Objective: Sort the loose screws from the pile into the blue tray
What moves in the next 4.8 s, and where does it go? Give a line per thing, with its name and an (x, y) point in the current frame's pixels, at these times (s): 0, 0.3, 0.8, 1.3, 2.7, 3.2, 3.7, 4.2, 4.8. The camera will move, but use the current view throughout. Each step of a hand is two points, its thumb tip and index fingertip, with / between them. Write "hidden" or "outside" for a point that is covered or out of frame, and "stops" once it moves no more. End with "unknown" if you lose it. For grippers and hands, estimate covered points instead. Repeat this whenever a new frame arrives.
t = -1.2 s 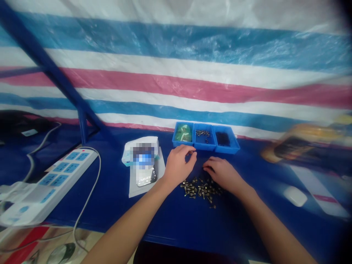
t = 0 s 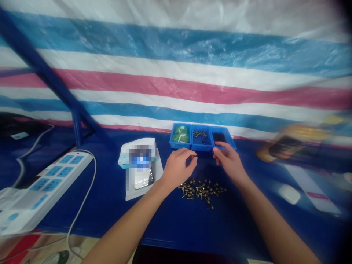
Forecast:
small dark metal screw: hidden hidden (196, 171) (199, 161) hidden hidden hidden hidden hidden
small dark metal screw: hidden hidden hidden hidden hidden hidden (192, 170) (197, 160) (197, 157)
left hand: (194, 158)/(197, 157) (195, 160)/(196, 159) (192, 167)/(190, 170) (197, 161)/(196, 165) (186, 164)/(187, 162) (186, 165)/(188, 166) (187, 164)/(189, 166) (195, 160)/(194, 165) (196, 157)/(196, 159)
right hand: (214, 149)/(214, 145) (203, 171)/(200, 167) (201, 172)/(199, 175) (202, 162)/(200, 162) (197, 169)/(194, 165) (193, 171)/(192, 172) (194, 170)/(195, 172) (201, 162)/(197, 158) (202, 158)/(206, 168)

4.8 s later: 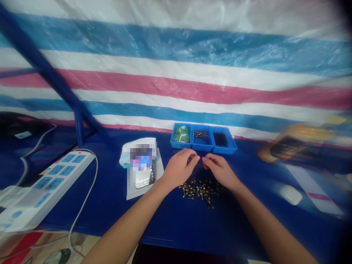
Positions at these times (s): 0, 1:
left hand: (197, 157)/(197, 159) (181, 148)/(178, 148)
right hand: (203, 158)/(207, 168) (219, 187)/(217, 178)

